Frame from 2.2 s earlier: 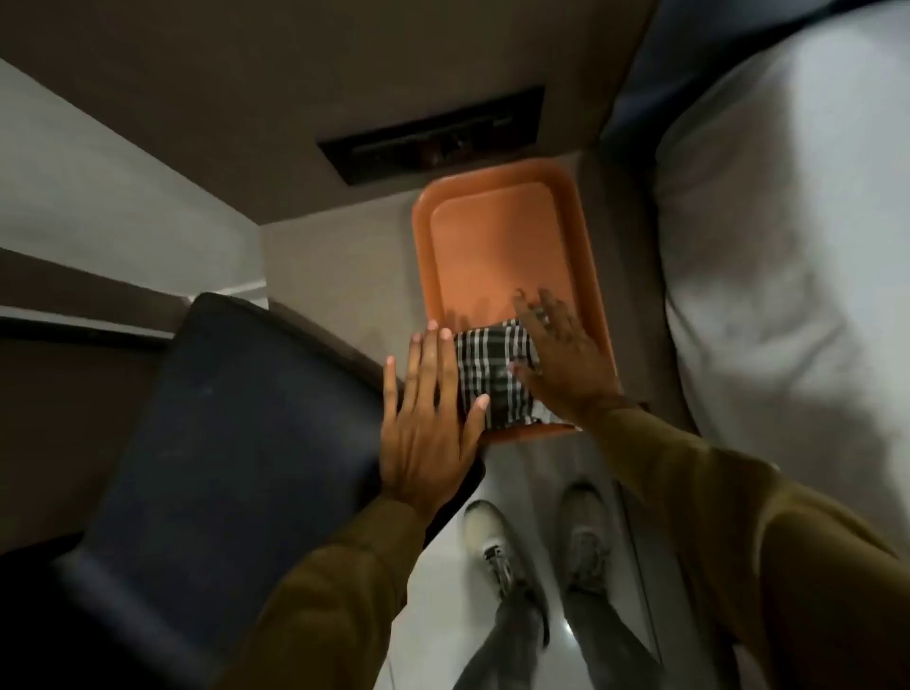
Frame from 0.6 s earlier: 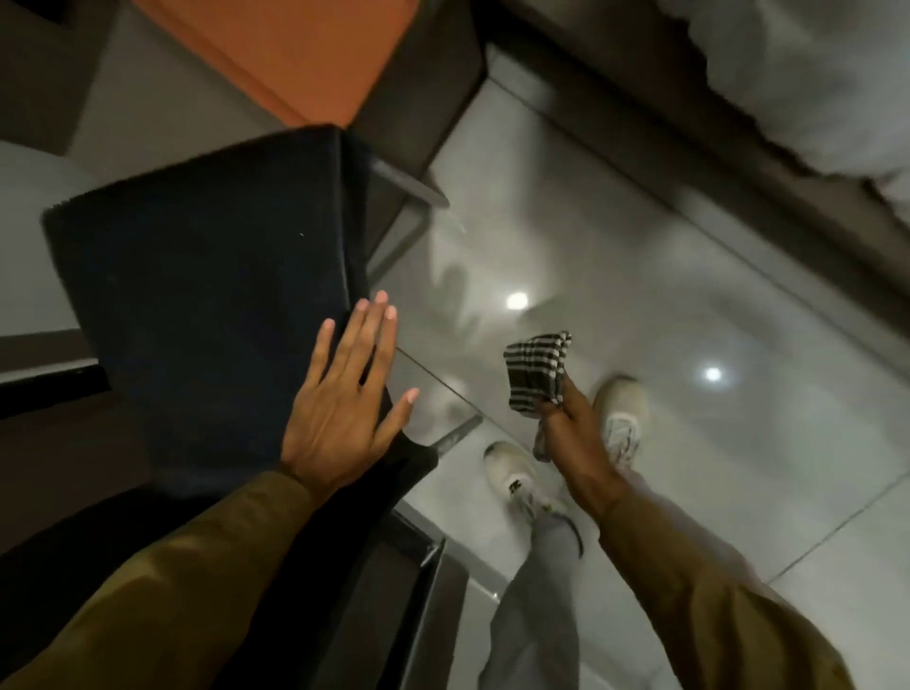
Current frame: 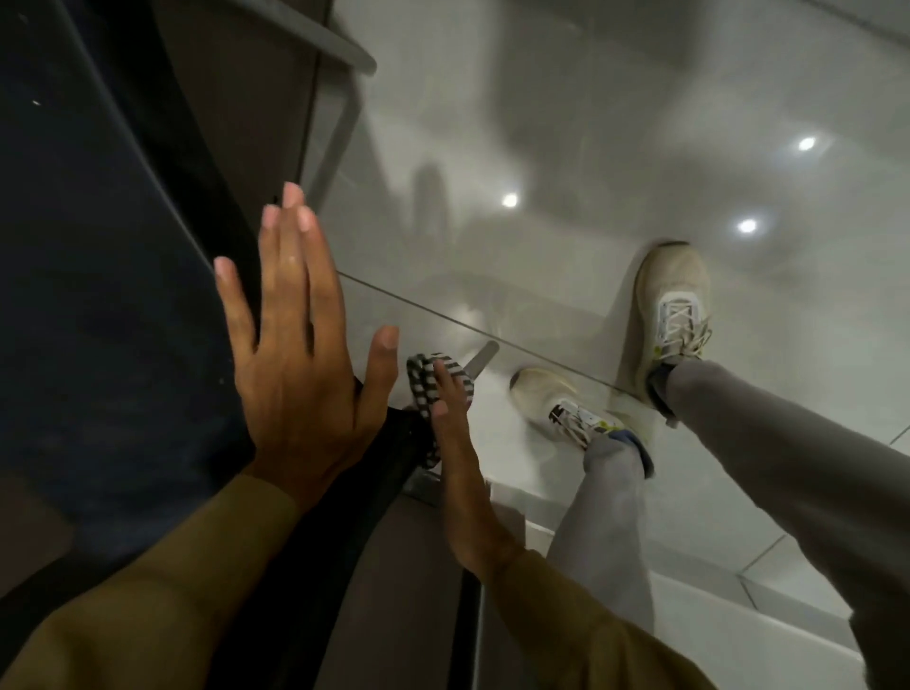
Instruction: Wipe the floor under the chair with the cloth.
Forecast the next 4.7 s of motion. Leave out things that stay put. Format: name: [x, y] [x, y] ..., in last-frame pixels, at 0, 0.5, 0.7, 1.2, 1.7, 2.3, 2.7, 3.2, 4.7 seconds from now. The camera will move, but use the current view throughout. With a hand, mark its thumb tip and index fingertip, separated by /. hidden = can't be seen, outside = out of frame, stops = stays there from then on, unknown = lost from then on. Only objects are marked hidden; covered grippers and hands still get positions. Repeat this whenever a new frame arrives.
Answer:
black and white checked cloth: [485, 338] [445, 379] [440, 385] [439, 391] [452, 377] [449, 382] [472, 345] [455, 347] [446, 371]
left hand: [380, 315]/[290, 214] [368, 310]/[288, 212] [376, 313]/[302, 215] [370, 313]/[295, 215] [364, 310]/[297, 211] [364, 308]/[293, 211] [366, 312]/[291, 218] [367, 311]/[288, 215] [380, 316]/[309, 216]

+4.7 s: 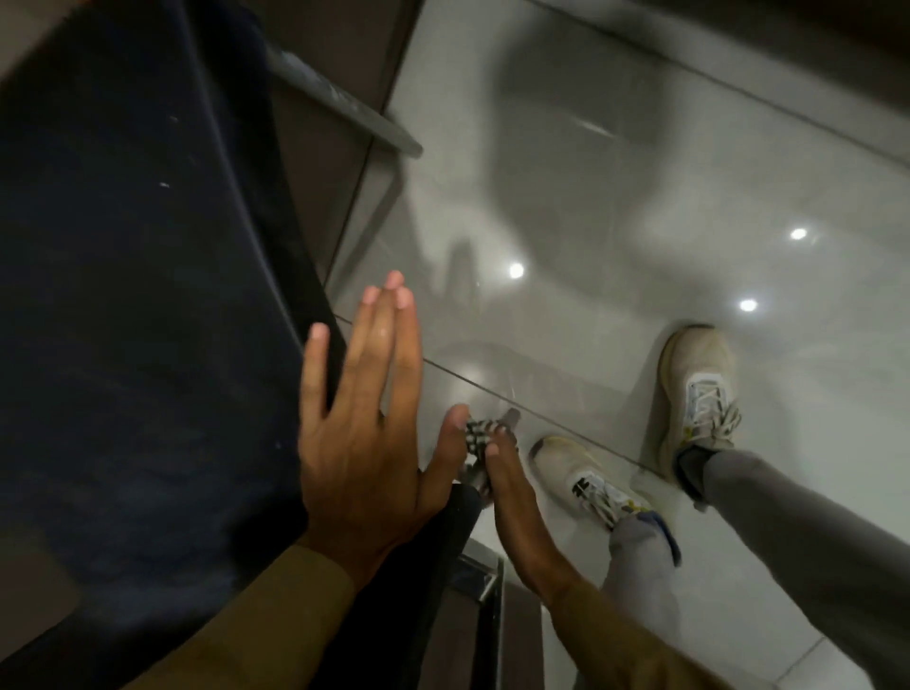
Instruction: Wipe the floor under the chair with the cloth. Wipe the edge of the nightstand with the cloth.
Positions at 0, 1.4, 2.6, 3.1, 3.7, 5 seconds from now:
black and white checked cloth: [483, 440] [323, 59] [343, 58] [308, 29] hidden [307, 41]
left hand: [452, 389]/[393, 291] outside outside outside outside outside
right hand: [486, 442]/[486, 421] [329, 53]/[334, 30] [349, 52]/[351, 51] [304, 5]/[336, 24] unknown

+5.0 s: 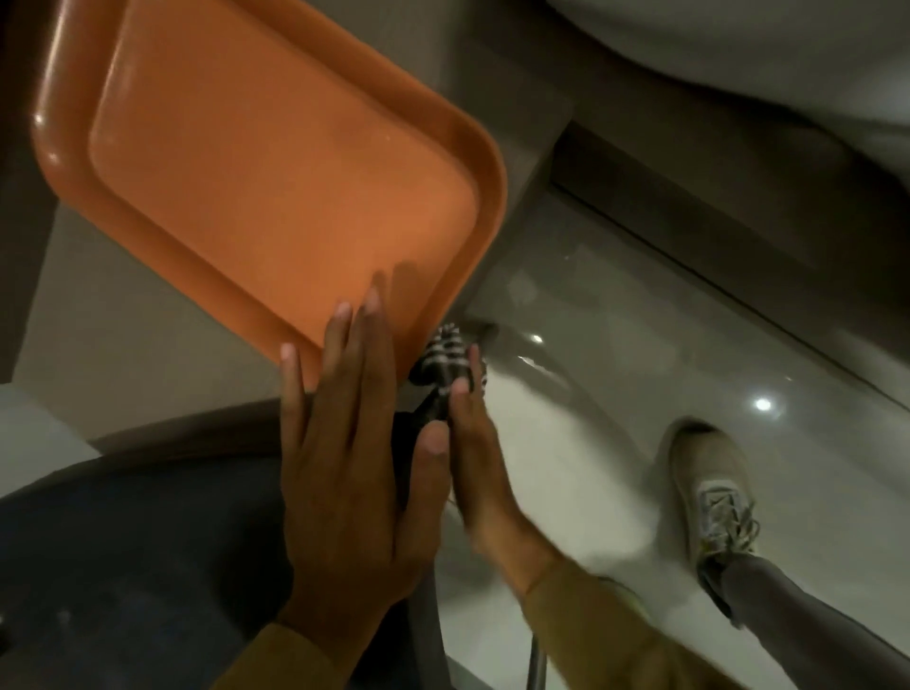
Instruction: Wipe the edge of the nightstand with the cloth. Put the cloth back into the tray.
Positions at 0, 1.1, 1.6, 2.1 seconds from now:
black and white checked cloth: [446, 361] hidden hidden [347, 264]

